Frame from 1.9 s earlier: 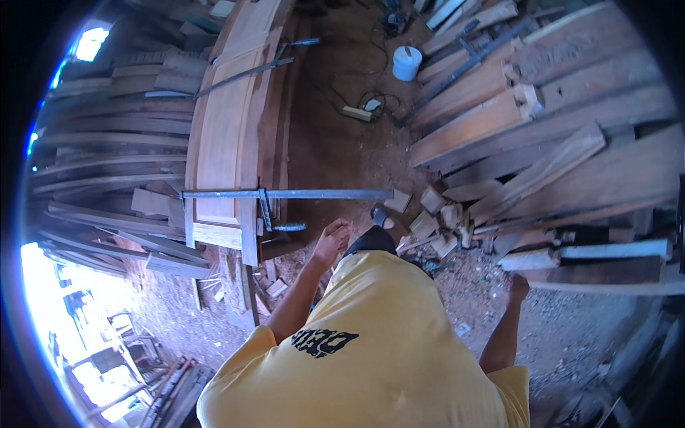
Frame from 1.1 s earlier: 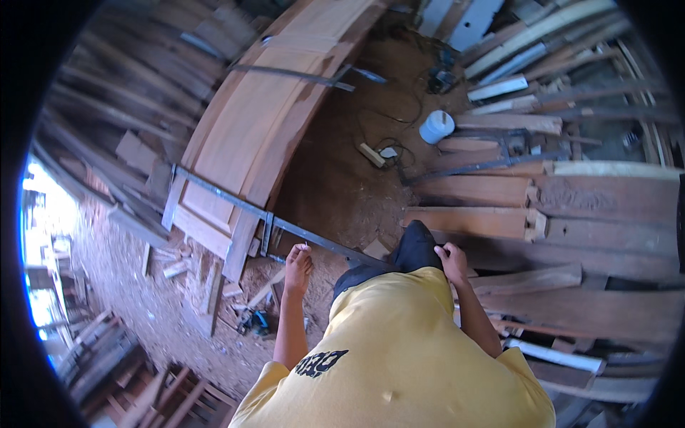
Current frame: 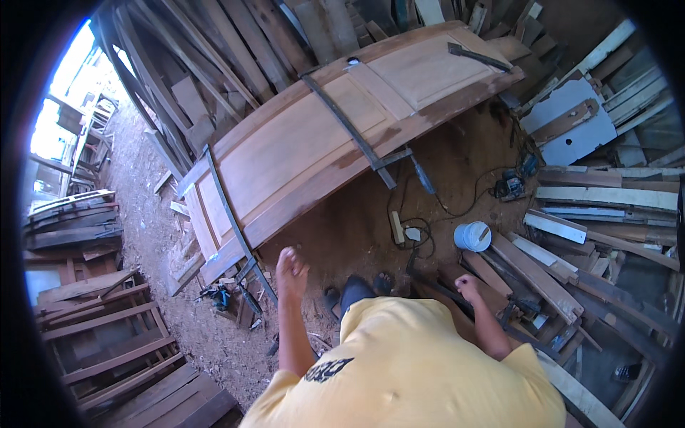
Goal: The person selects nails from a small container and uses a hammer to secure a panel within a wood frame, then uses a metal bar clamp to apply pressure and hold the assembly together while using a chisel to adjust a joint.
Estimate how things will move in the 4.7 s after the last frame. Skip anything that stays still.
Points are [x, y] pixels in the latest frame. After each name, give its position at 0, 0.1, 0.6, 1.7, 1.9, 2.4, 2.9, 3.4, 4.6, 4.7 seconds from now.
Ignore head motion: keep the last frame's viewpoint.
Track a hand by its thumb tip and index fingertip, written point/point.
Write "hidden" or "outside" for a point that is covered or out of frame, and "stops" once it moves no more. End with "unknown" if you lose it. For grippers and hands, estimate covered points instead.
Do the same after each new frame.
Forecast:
claw hammer: hidden hidden hidden [521, 123] [521, 123] [511, 135] [530, 121] [553, 105] [460, 77] [455, 83]
left hand: [291, 250]/[292, 254] [326, 222]/[327, 226] [438, 144]/[437, 144] [460, 49]/[459, 50] [461, 43]/[458, 44] [459, 37]/[446, 30] [453, 43]/[445, 37] [461, 49]/[458, 52] [410, 131]/[406, 132] [411, 131]/[407, 133]
right hand: [456, 282]/[456, 283] [468, 287]/[467, 289] [500, 283]/[497, 284] [534, 132]/[532, 134] [523, 134]/[523, 136] [506, 145]/[509, 147] [513, 141]/[515, 142] [548, 107]/[548, 105] [489, 88]/[484, 86] [484, 90]/[478, 89]

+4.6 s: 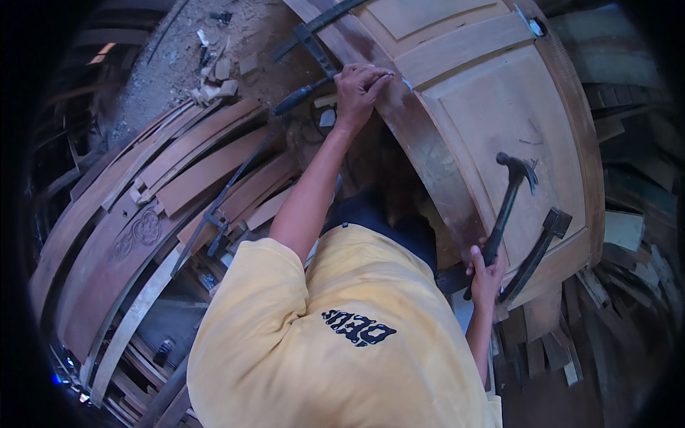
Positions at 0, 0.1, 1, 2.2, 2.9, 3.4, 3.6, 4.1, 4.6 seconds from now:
claw hammer: [508, 203] [497, 190] [443, 102] [428, 108] [423, 104] [435, 95] [428, 100] [428, 99] [455, 111]
left hand: [390, 79]/[389, 73] [391, 81]/[389, 75] [399, 81]/[396, 75] [400, 83]/[398, 76] [378, 85]/[375, 59] [372, 83]/[366, 61] [375, 86]/[368, 62] [373, 85]/[365, 61] [381, 87]/[380, 58]
right hand: [475, 249]/[483, 242] [470, 237]/[478, 228] [447, 169]/[456, 133] [445, 165]/[444, 133] [445, 161]/[441, 129] [448, 154]/[450, 120] [447, 160]/[447, 129] [443, 156]/[443, 123] [456, 167]/[466, 137]

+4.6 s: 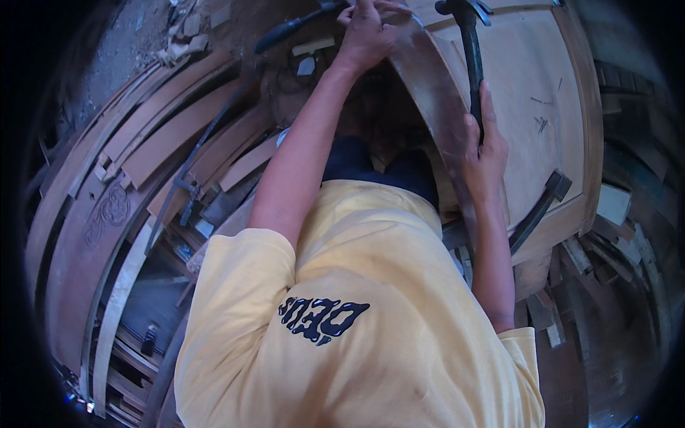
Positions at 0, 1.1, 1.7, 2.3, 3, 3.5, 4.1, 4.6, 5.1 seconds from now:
claw hammer: [472, 56] [537, 205] [521, 124] [529, 87] [567, 29] [568, 16] [569, 17] [578, 27] [572, 19]
small nail: hidden [540, 78] outside outside outside outside outside hidden hidden
left hand: [381, 25]/outside [542, 74]/[537, 63] outside outside outside outside stops
right hand: [470, 116]/[483, 85] [507, 228]/[520, 222] [500, 147]/[510, 145] [512, 104]/[520, 104] [552, 55]/[572, 48] [554, 44]/[573, 27] [555, 46]/[575, 30] [560, 50]/[579, 44] [559, 44]/[578, 33]

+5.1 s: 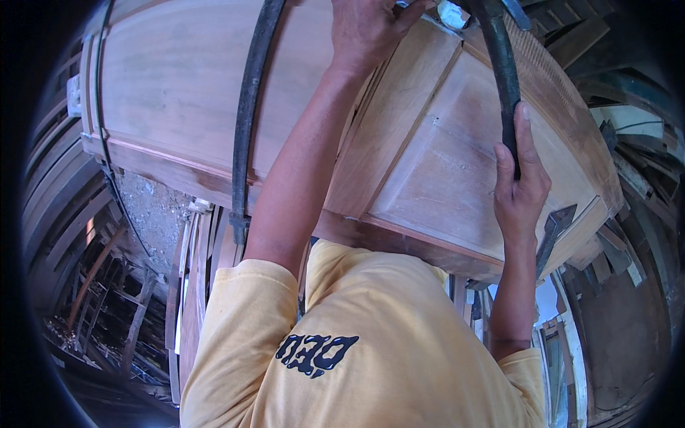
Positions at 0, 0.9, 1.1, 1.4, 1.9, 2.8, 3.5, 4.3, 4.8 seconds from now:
claw hammer: [503, 62] [499, 59] [482, 55] [481, 55] [512, 51] [484, 52] [479, 57] [527, 123] [512, 139]
left hand: [429, 5]/outside [428, 5]/outside [426, 5]/outside [427, 6]/outside [408, 8]/outside [403, 5]/outside [393, 4]/outside [397, 13]/outside [389, 12]/outside
right hand: [495, 143]/[518, 103] [490, 138]/[509, 98] [488, 139]/[506, 99] [486, 141]/[503, 98] [490, 138]/[510, 93] [492, 135]/[505, 92] [485, 135]/[496, 94] [495, 189]/[520, 164] [487, 191]/[509, 173]

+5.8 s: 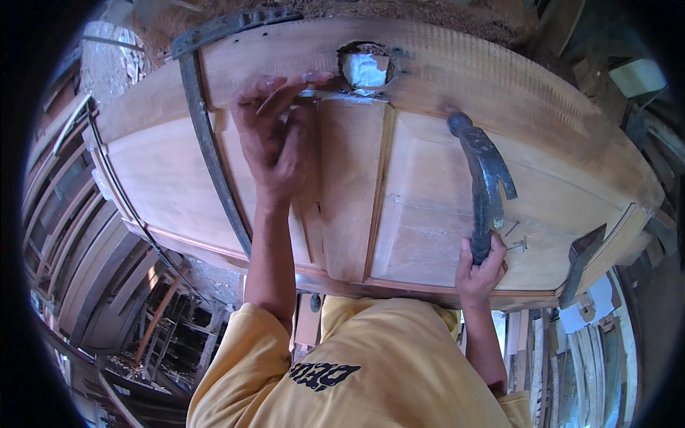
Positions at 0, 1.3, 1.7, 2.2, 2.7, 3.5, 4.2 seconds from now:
claw hammer: [484, 187] [447, 141] [567, 257] [560, 272] [538, 260] [533, 307] [533, 307]
metal bar clamp: [208, 144] [208, 144] [208, 144] [208, 144] [208, 144] [254, 191] [263, 190]
left hand: [299, 117]/[285, 81] [289, 74]/[243, 46] [425, 160]/[426, 140] [495, 188]/[491, 179] [359, 271]/[341, 265] [325, 266]/[316, 261] [286, 271]/[280, 261]
right hand: [460, 241]/[486, 231] [471, 223]/[486, 185] [541, 286]/[554, 276] [549, 286]/[562, 277] [535, 272]/[548, 262] [439, 316]/[441, 311] [348, 282]/[348, 260]

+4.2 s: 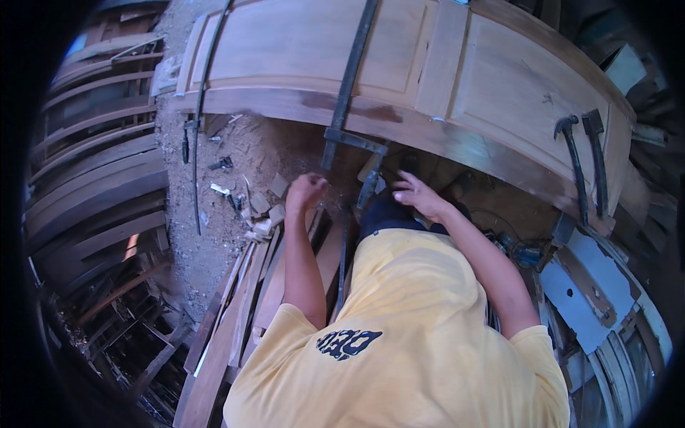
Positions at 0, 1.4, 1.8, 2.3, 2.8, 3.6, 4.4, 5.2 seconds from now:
hatchet with a blocky dark head: [598, 157] [598, 157] [598, 157] [581, 133] [510, 116] [512, 126] stops
metal bar clamp: [349, 80] [347, 50] [334, 56] [350, 50] [369, 40] [395, 39] [381, 46] [389, 49]
left hand: [328, 177]/[320, 177] [337, 114]/[334, 138] [328, 118]/[309, 126] [340, 98]/[320, 99] [358, 68]/[348, 74] [392, 61]/[385, 61] [376, 62]/[374, 64] [391, 69]/[387, 71]
right hand: [398, 194]/[398, 175] [350, 181]/[359, 166] [577, 155]/[586, 151] [572, 162]/[584, 156] [506, 144]/[520, 132] [527, 207]/[535, 197] [383, 164]/[385, 149] [374, 159]/[375, 144]

